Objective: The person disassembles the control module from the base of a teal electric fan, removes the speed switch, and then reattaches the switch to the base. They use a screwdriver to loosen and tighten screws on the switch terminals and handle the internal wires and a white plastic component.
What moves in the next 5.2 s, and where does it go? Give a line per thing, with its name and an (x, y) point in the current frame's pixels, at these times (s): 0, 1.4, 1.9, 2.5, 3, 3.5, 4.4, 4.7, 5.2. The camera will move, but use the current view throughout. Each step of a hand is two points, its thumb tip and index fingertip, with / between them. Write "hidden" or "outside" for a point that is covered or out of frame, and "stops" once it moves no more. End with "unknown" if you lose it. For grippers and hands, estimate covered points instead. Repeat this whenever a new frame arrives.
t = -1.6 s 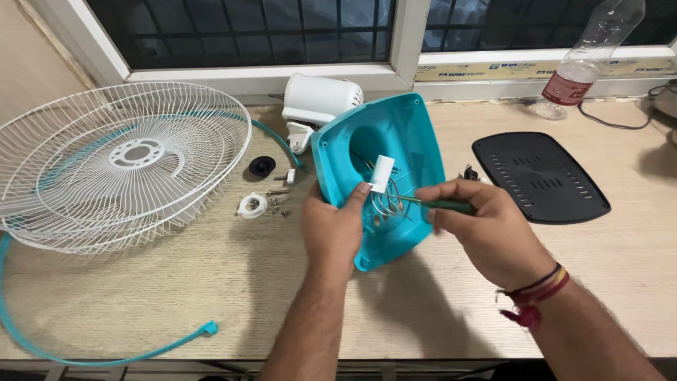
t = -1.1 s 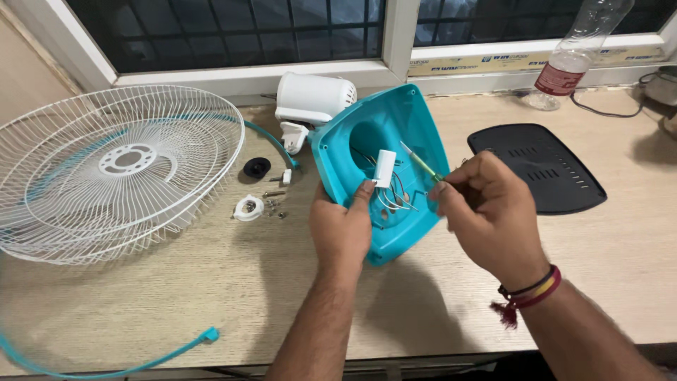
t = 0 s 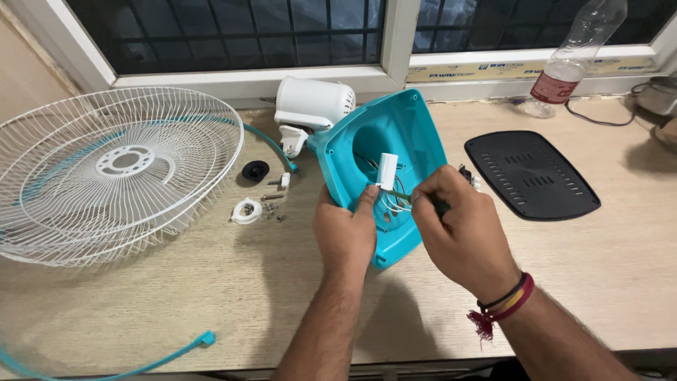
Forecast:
green-handled screwdriver: (419, 201) (425, 179) (422, 174) (424, 173) (472, 154) (498, 211) stops
white cylindrical capacitor: (387, 170) (384, 159) (384, 156) (383, 157) (382, 159) (383, 160) (384, 156) (375, 155) (372, 155)
right hand: (418, 199)/(423, 197) (411, 188)/(408, 179) (406, 178)/(401, 170) (409, 174)/(406, 170) (464, 160)/(449, 148) (485, 215)/(485, 199) (380, 178)/(381, 177) (377, 184)/(379, 177) (380, 175)/(381, 175)

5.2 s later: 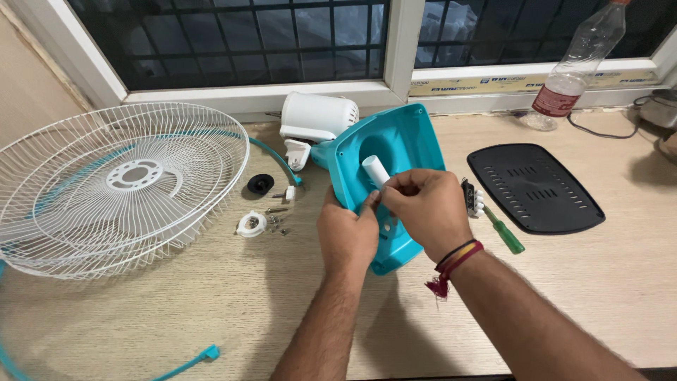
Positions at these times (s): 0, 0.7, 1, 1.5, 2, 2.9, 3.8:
teal fan base: (385, 184) (386, 184) (386, 184) (385, 183) (385, 183) (393, 177) (401, 176)
white cylindrical capacitor: (377, 171) (370, 179) (370, 177) (367, 182) (367, 181) (398, 185) (424, 202)
left hand: (375, 193)/(357, 184) (375, 193)/(359, 184) (375, 191)/(360, 183) (373, 193)/(359, 182) (374, 189)/(355, 178) (383, 191)/(364, 179) (393, 250)/(389, 245)
right hand: (384, 192)/(386, 191) (383, 201)/(388, 196) (386, 192)/(387, 193) (383, 198)/(388, 193) (384, 198)/(386, 191) (409, 208)/(409, 204) (417, 253)/(411, 248)

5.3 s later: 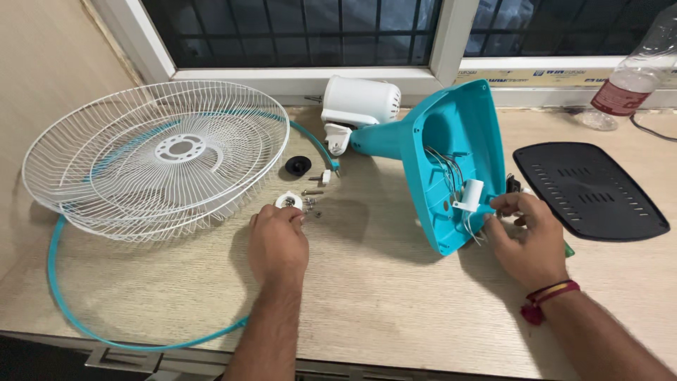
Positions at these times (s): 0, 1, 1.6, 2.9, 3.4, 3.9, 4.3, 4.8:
white cylindrical capacitor: (471, 195) (474, 197) (496, 213) (451, 240) (464, 240) (466, 245) (452, 254) (377, 257)
left hand: (299, 219)/(301, 215) (338, 216)/(328, 199) (425, 224)/(406, 238) (377, 221)/(385, 216) (388, 222)/(399, 237) (373, 217)/(372, 232) (408, 233)/(409, 248) (356, 208)/(369, 216)
right hand: (489, 218)/(495, 204) (471, 225)/(474, 178) (499, 220)/(498, 198) (443, 244)/(445, 238) (447, 240)/(453, 235) (445, 248)/(452, 242) (434, 256)/(448, 249) (448, 239)/(450, 224)

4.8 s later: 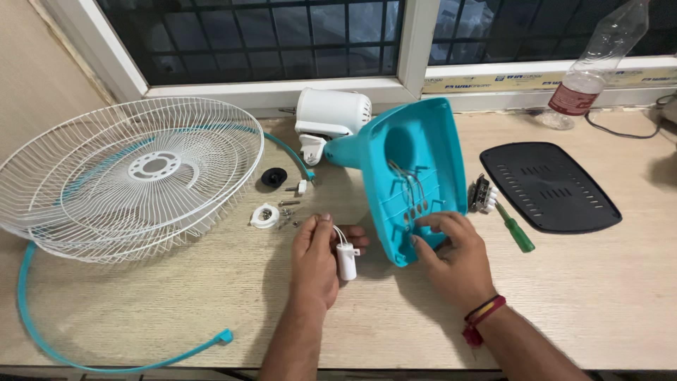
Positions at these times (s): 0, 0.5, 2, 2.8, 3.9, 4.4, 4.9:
teal fan base: (410, 177) (399, 181) (396, 178) (392, 179) (406, 183) (399, 178) (398, 177)
white cylindrical capacitor: (347, 261) hidden (329, 244) stops
bundle of thin fan wires: (408, 184) (408, 184) hidden (393, 157) (415, 193) (401, 192) (400, 191)
left hand: (325, 215)/(339, 222) (352, 211)/(348, 206) (368, 207)/(360, 186) (376, 199)/(362, 186) (377, 207)/(330, 172) (383, 219)/(378, 180) (376, 224)/(382, 196)
right hand: (415, 240)/(416, 225) (431, 226)/(439, 211) (380, 166)/(384, 163) (404, 162)/(405, 160) (458, 244)/(459, 243) (453, 233)/(452, 226) (418, 226)/(415, 223)

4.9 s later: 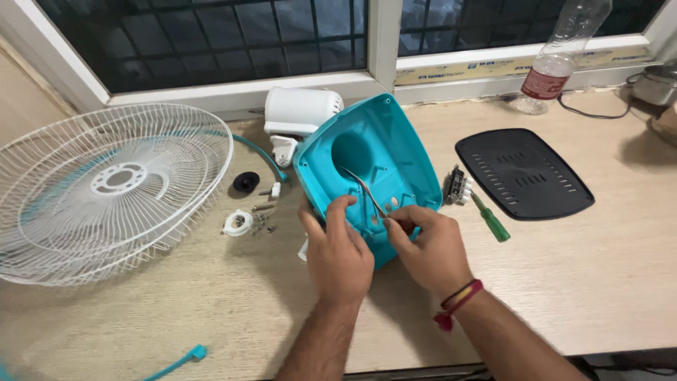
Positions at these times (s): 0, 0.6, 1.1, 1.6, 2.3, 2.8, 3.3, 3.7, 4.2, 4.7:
teal fan base: (367, 178) (373, 180) (371, 179) (363, 182) (369, 178) (372, 179) (375, 181) (366, 186) (346, 191) (342, 194)
black speed switch with white buttons: (457, 186) (457, 186) (457, 186) (457, 186) (456, 187) (486, 180) (444, 231) (464, 192) (455, 198) (436, 211)
bundle of thin fan wires: (367, 193) (385, 193) (375, 193) (369, 161) (375, 192) (375, 192) (375, 192) (375, 192) (375, 192) (345, 188)
left hand: (347, 227)/(351, 198) (360, 217)/(381, 189) (364, 236)/(345, 197) (360, 244)/(354, 200) (357, 241)/(349, 196) (366, 241)/(351, 196) (357, 243)/(317, 205) (339, 236)/(316, 203) (309, 233)/(296, 204) (305, 236)/(294, 210)
right hand: (389, 226)/(387, 223) (443, 235)/(439, 237) (423, 232)/(428, 227) (370, 170)/(377, 162) (465, 209)/(448, 181) (474, 187)/(483, 164) (427, 244)/(444, 219) (466, 203)/(473, 188) (410, 205)/(407, 190) (356, 202)/(359, 189)

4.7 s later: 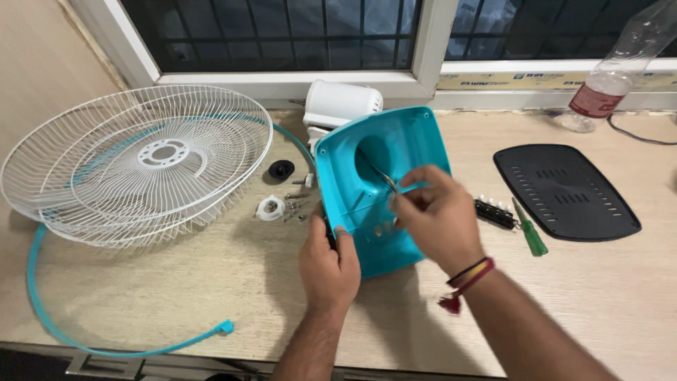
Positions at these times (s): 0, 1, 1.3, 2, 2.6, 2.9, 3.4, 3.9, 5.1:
teal fan base: (382, 189) (382, 192) (387, 190) (384, 190) (385, 186) (388, 188) (386, 187) (396, 189) (395, 183)
black speed switch with white buttons: (493, 214) (493, 214) (493, 214) (493, 214) (493, 214) (493, 214) (493, 214) (502, 207) (455, 231)
bundle of thin fan wires: (389, 183) (407, 181) (408, 184) (400, 167) (384, 183) (396, 189) (410, 190) stops
left hand: (342, 226)/(333, 200) (341, 226)/(334, 202) (342, 227)/(336, 201) (342, 225)/(336, 201) (345, 226)/(339, 201) (348, 225)/(342, 200) (349, 225)/(341, 202) (360, 226)/(330, 197) (430, 232)/(429, 222)
right hand: (395, 198)/(399, 187) (413, 190)/(422, 183) (435, 214)/(434, 169) (417, 179)/(417, 175) (393, 182)/(386, 190) (393, 202)/(391, 196) (424, 210)/(422, 199) (490, 219)/(488, 203) (440, 248)/(432, 225)

